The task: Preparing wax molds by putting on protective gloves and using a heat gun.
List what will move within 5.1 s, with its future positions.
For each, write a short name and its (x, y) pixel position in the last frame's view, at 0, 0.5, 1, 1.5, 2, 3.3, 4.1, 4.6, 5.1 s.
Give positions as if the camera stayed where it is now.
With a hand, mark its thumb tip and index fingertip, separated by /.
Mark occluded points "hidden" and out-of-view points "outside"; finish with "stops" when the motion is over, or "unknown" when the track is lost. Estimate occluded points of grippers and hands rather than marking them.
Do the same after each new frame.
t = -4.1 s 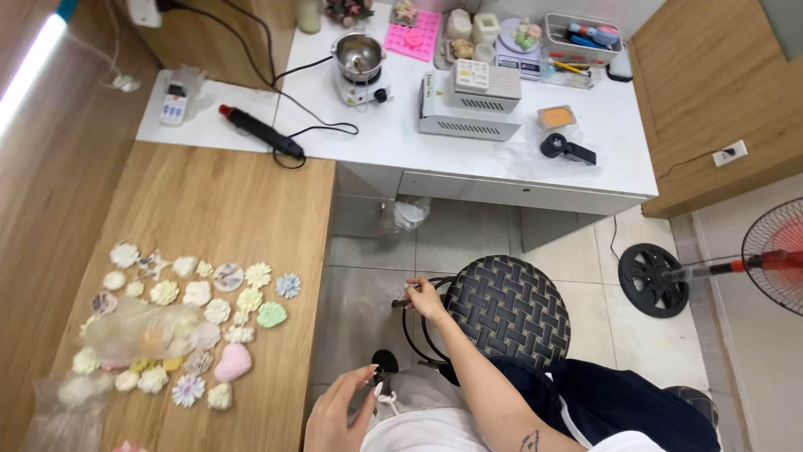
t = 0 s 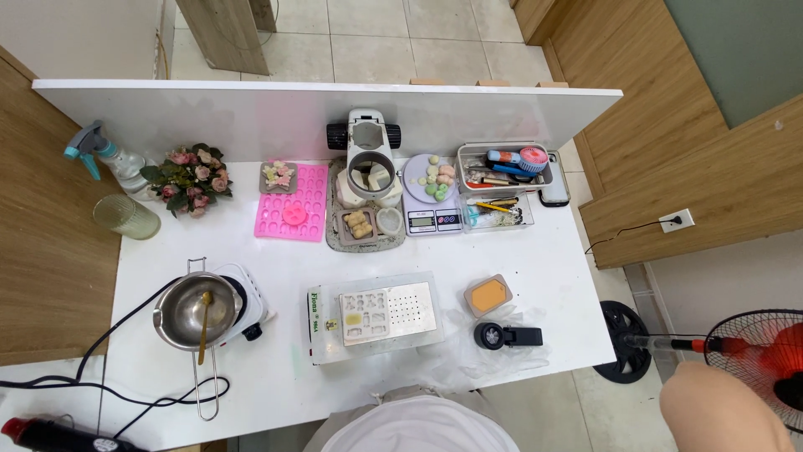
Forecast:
black handheld mini fan: (506, 336) (506, 336) (506, 336) (506, 336) (506, 336) (485, 334) (490, 332) (534, 262) (517, 276)
right hand: outside/(645, 438) (481, 324)/(468, 268) (442, 333)/(427, 287) (451, 328)/(427, 275) (376, 424)/(372, 345) (494, 349)/(484, 325) (503, 347)/(488, 323) (531, 286)/(533, 263) (526, 299)/(524, 274)

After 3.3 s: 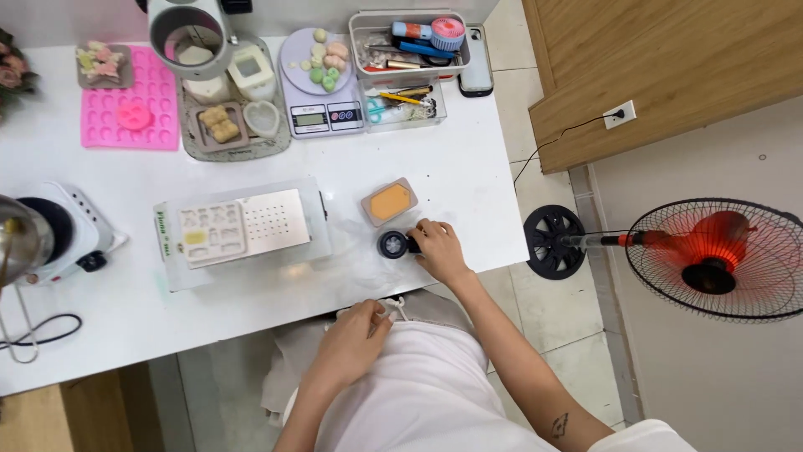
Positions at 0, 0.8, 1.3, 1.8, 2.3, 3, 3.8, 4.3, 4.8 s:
black handheld mini fan: (404, 244) (411, 241) (464, 164) (449, 181) (468, 209) (448, 219) (444, 226) stops
left hand: (388, 317)/(378, 314) (416, 279)/(406, 270) (438, 236)/(411, 241) (447, 227)/(424, 245) (427, 218)/(419, 234) (411, 260)/(406, 282) (214, 336)/(237, 326) (324, 246)/(313, 279) (367, 235)/(350, 249)
right hand: (421, 257)/(410, 234) (429, 255)/(414, 231) (462, 191)/(467, 166) (460, 204)/(459, 179) (486, 223)/(475, 202) (472, 220)/(453, 206) (466, 209)/(455, 181) (362, 267)/(389, 211) (400, 251)/(369, 195)

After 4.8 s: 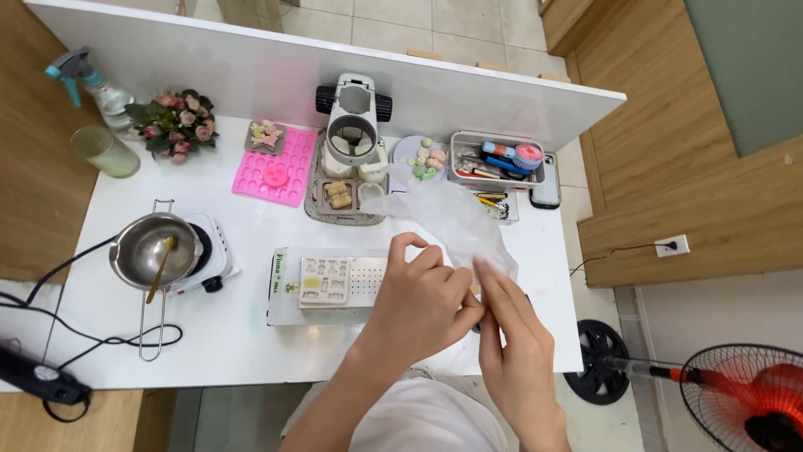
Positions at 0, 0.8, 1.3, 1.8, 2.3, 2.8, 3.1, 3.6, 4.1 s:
black handheld mini fan: (492, 315) (492, 315) (492, 315) (492, 315) (482, 309) (475, 311) (483, 317) (489, 311) (498, 315)
left hand: (469, 291)/(453, 299) (521, 383)/(508, 360) (499, 358)/(496, 344) (518, 399)/(523, 386) (418, 353)/(391, 340) (411, 336)/(398, 345) (413, 347)/(409, 353) outside (199, 424)/(198, 394)
right hand: (490, 309)/(481, 261) (535, 259)/(499, 218) (566, 255)/(534, 212) (616, 248)/(583, 215) (503, 314)/(485, 292) (489, 316)/(478, 302) (495, 323)/(484, 302) (498, 323)/(488, 297) (511, 304)/(503, 285)

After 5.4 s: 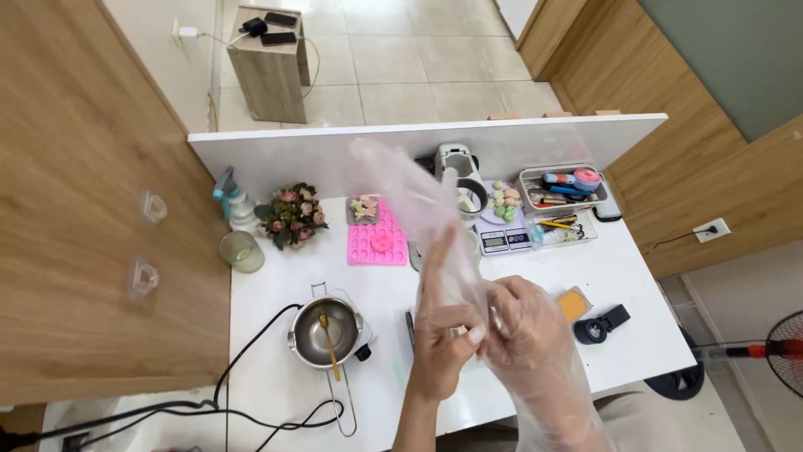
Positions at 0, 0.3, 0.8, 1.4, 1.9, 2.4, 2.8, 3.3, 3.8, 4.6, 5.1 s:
black handheld mini fan: (601, 325) (601, 325) (601, 325) (601, 325) (601, 325) (601, 325) (601, 325) (601, 325) (570, 321) (658, 366) (667, 394)
gray mold with orange wax: (572, 304) (572, 304) (572, 304) (572, 304) (572, 304) (572, 304) (572, 304) (572, 304) (572, 304) (551, 304) (551, 303)
left hand: (478, 320)/(471, 311) (505, 293)/(511, 268) (510, 337)/(502, 308) (393, 371)/(433, 295) (301, 423)/(356, 317) (275, 424)/(334, 341) (336, 330)/(359, 319) (379, 330)/(400, 308) (474, 348)/(493, 344) (557, 331)/(543, 287) (541, 309)/(536, 296)
right hand: (479, 320)/(482, 283) (528, 303)/(535, 288) (536, 404)/(537, 385) outside outside outside outside (502, 447)/(498, 416) (588, 326)/(572, 304) (649, 382)/(646, 376) (657, 402)/(649, 399)

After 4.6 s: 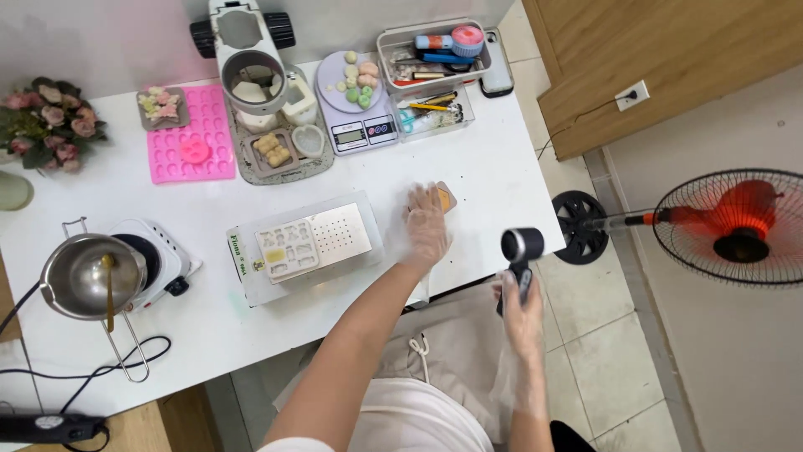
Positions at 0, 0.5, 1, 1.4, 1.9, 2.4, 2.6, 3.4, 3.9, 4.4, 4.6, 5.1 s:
black handheld mini fan: (519, 261) (515, 290) (497, 279) (432, 246) (430, 257) (387, 238) (369, 228) (370, 218) (361, 218) (355, 218) stops
gray mold with orange wax: (440, 198) (442, 196) (431, 239) (352, 217) (354, 228) (346, 226) (340, 224) (337, 217) stops
left hand: (443, 227)/(429, 182) (433, 204)/(429, 190) (444, 266)/(410, 235) (382, 229)/(330, 213) (384, 243)/(308, 202) (366, 248)/(309, 214) (373, 243)/(310, 216) (335, 271)/(294, 192) (253, 166)/(223, 124) (265, 136)/(266, 122) (266, 131)/(269, 122) (276, 141)/(274, 129)
right hand: (509, 276)/(513, 269) (507, 298)/(504, 293) (486, 288)/(484, 279) (429, 265)/(424, 254) (427, 278)/(417, 261) (395, 264)/(405, 233) (379, 255)/(390, 228) (351, 245)/(369, 239) (351, 239)/(375, 217) (348, 241)/(372, 219) (342, 239)/(366, 217) (344, 244)/(365, 222)

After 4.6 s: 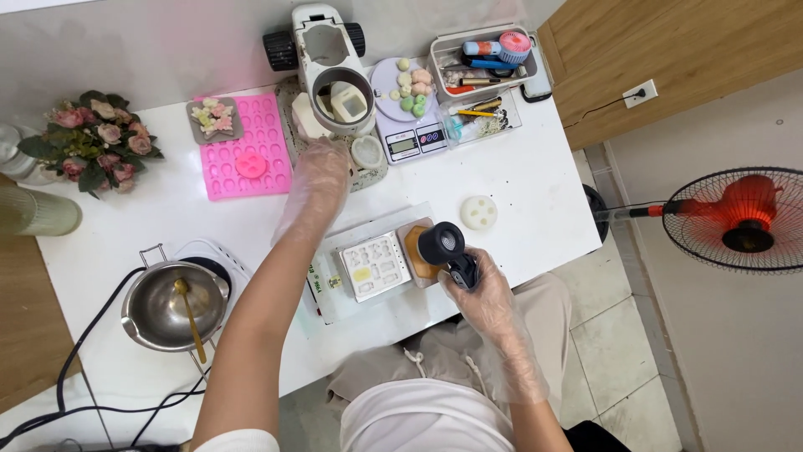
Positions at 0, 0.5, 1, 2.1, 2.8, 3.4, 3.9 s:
black handheld mini fan: (449, 252) (451, 257) (458, 247) (448, 251) (461, 247) (473, 242) (468, 248)
beige bubble wax block: hidden hidden (344, 163) (177, 303) (171, 295) stops
left hand: (336, 164)/(336, 154) (337, 170)/(333, 158) (353, 184)/(337, 161) (147, 318)/(146, 305) (232, 309)/(248, 291) (226, 303)/(239, 296) (239, 307)/(239, 303)

